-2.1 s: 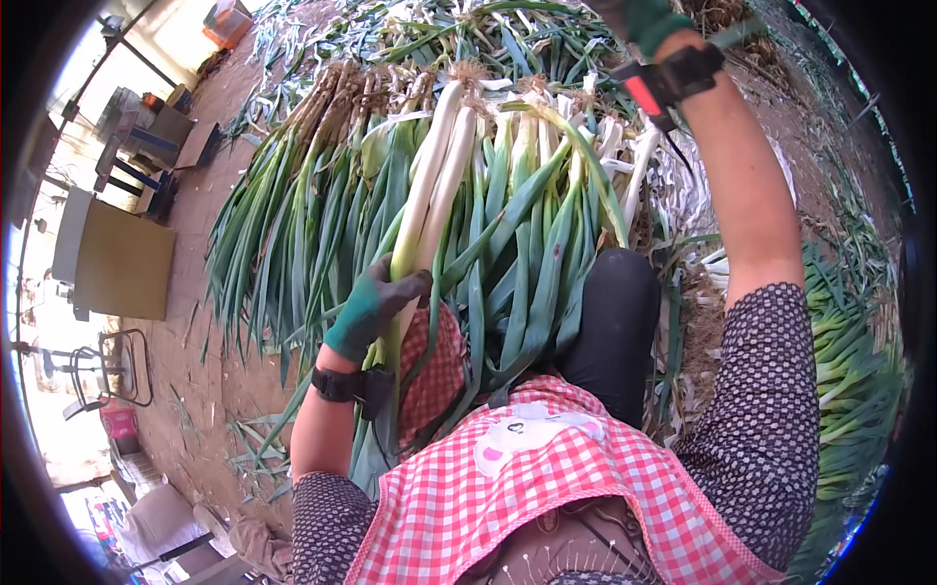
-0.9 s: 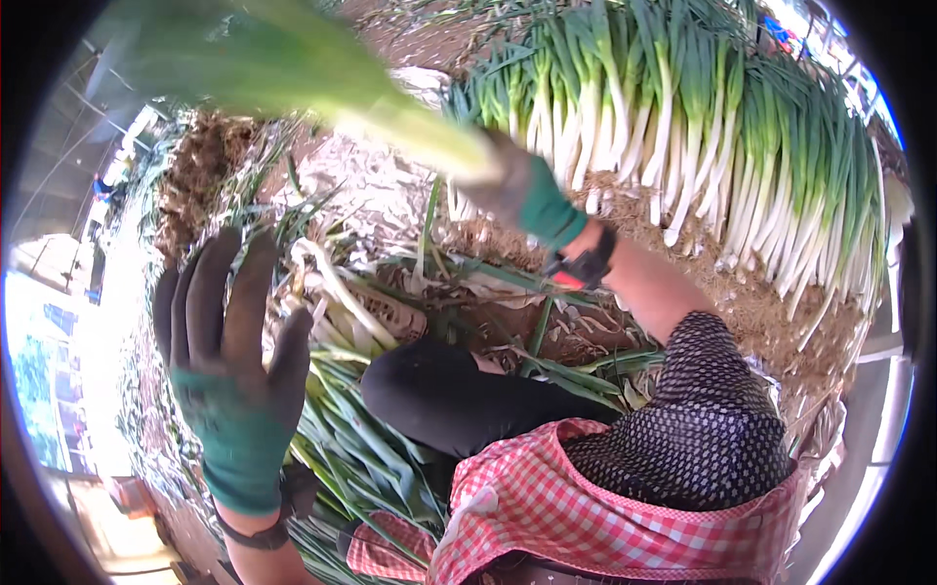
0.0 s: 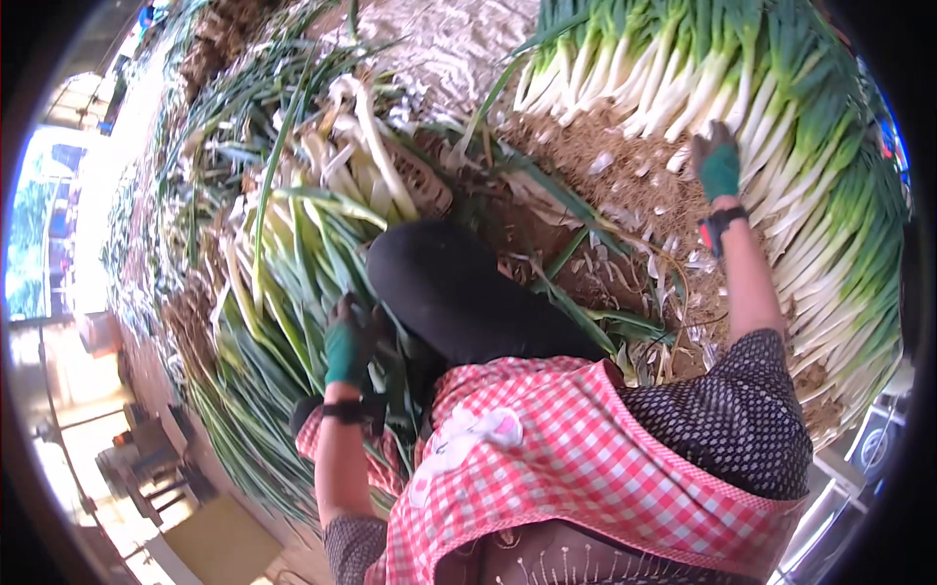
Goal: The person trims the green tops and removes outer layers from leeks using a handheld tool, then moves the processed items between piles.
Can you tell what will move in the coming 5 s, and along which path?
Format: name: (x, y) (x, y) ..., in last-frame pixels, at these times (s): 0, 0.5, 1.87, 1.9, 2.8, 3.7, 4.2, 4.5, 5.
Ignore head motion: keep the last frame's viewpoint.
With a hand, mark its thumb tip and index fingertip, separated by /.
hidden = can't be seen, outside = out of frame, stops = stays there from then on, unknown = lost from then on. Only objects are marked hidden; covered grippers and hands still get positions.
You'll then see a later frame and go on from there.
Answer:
second bunch of leeks: hidden hidden (255, 325) (259, 323) (277, 298) (308, 289) (304, 309) (238, 291) (143, 428)
leek outer layers with long dark leaf: hidden hidden hidden hidden hidden hidden hidden (249, 222) (122, 291)
left hand: (371, 311)/(342, 292) (304, 324)/(304, 304) (242, 321)/(259, 314) (250, 320)/(266, 315) (226, 299)/(228, 290) (223, 264)/(237, 253) (280, 249)/(285, 248) (204, 246)/(212, 244) (94, 383)/(110, 339)
right hand: (690, 133)/(710, 119) (501, 187)/(500, 176) (304, 223)/(304, 208) (302, 222)/(298, 206) (264, 302)/(268, 272) (284, 307)/(288, 266) (288, 314)/(302, 292) (247, 301)/(254, 282) (91, 194)/(94, 131)

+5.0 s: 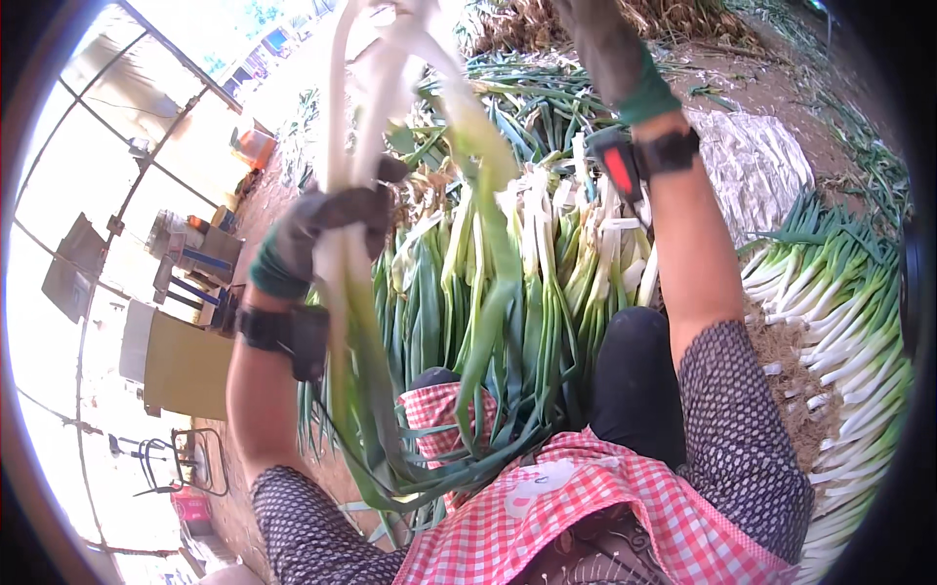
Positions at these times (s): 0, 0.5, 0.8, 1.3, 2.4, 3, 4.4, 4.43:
second bunch of leeks: (347, 278) (422, 383) (401, 383) (423, 380) (435, 375) (401, 391) (314, 370) (339, 368)
leek outer layers with long dark leaf: (483, 161) (548, 252) (556, 220) (625, 170) (553, 252) (612, 205) hidden hidden
left hand: (351, 184)/(392, 171) (446, 303)/(483, 299) (436, 314)/(465, 314) (449, 341)/(445, 338) (452, 342)/(445, 331) (426, 344)/(422, 336) (341, 334)/(348, 305) (382, 341)/(393, 314)
right hand: (510, 56)/(523, 13) (477, 214)/(456, 201) (514, 194)/(500, 176) (580, 108)/(567, 92) (499, 224)/(494, 206) (606, 165)/(603, 144) (446, 324)/(390, 267) (472, 342)/(422, 290)

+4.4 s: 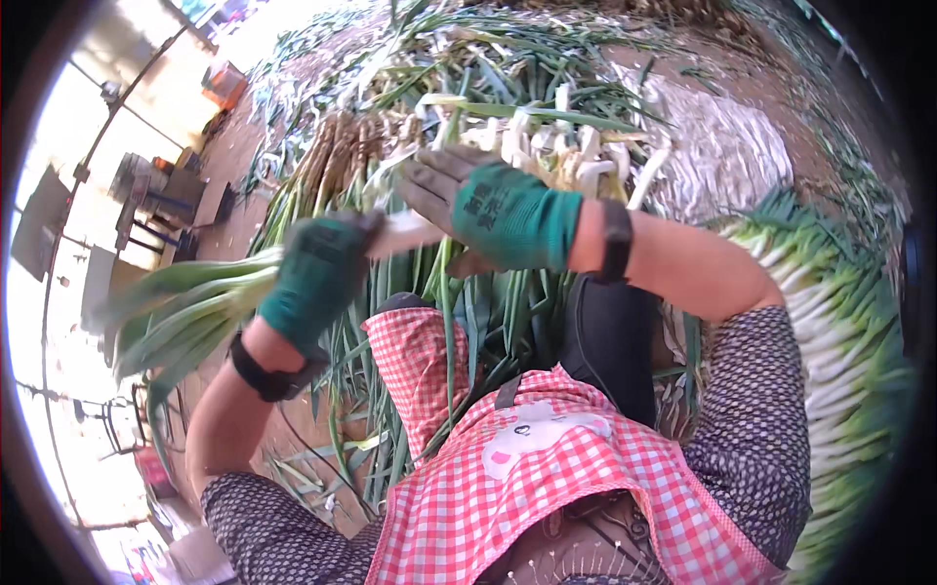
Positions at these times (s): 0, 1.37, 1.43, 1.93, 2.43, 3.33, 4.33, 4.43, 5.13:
second bunch of leeks: (305, 259) (826, 444) (832, 438) hidden hidden hidden hidden hidden hidden
third bunch of leeks: hidden hidden hidden (504, 227) (451, 243) (460, 225) (495, 220) (499, 214) (446, 158)
single leek with bent top: hidden hidden hidden hidden (496, 216) (496, 200) (526, 207) (532, 204) (524, 168)
left hand: (350, 245)/(366, 216) (481, 254)/(465, 224) (497, 249)/(474, 220) (506, 257)/(493, 238) (443, 263)/(436, 255) (467, 231)/(473, 220) (508, 212)/(496, 211) (506, 209)/(502, 208) (454, 148)/(463, 142)
right hand: (448, 248)/(402, 183) (816, 399)/(820, 405) (815, 397)/(819, 403) (751, 255)/(752, 248) (493, 214)/(513, 203) (479, 182)/(472, 194) (511, 207)/(511, 209) (516, 202)/(513, 205) (500, 159)/(501, 156)

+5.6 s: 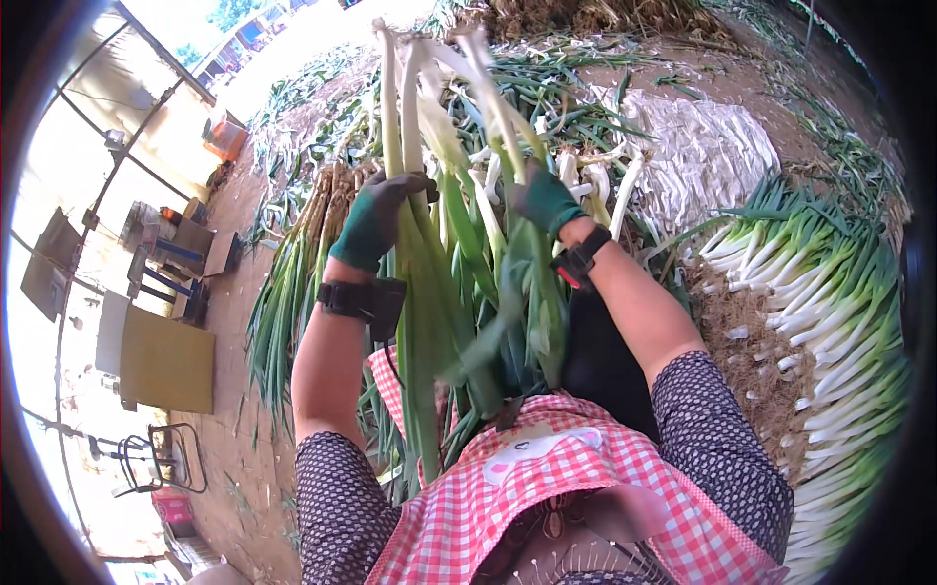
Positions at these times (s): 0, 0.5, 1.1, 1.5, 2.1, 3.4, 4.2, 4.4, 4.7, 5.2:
third bunch of leeks: (407, 205) (406, 182) (440, 253) (406, 293) (311, 286) (406, 317) (445, 277) (549, 246) (770, 189) (863, 395)
leek outer layers with broad green leaves: (451, 168) (468, 135) (521, 128) (694, 122) (783, 384) hidden hidden hidden hidden hidden
left hand: (410, 176)/(423, 176) (432, 142)/(426, 139) (451, 252)/(482, 205) (429, 282)/(439, 247) (315, 266)/(323, 264) (433, 301)/(438, 271) (471, 281)/(460, 248) (559, 271)/(567, 217) (714, 217)/(769, 158) (608, 235)/(611, 193)
right hand: (503, 185)/(514, 175) (416, 247)/(436, 180) outside (738, 57)/(737, 58) (759, 191)/(765, 188) (587, 50)/(573, 43) (498, 201)/(491, 149) (564, 213)/(561, 197) (803, 207)/(814, 200) (845, 383)/(862, 393)

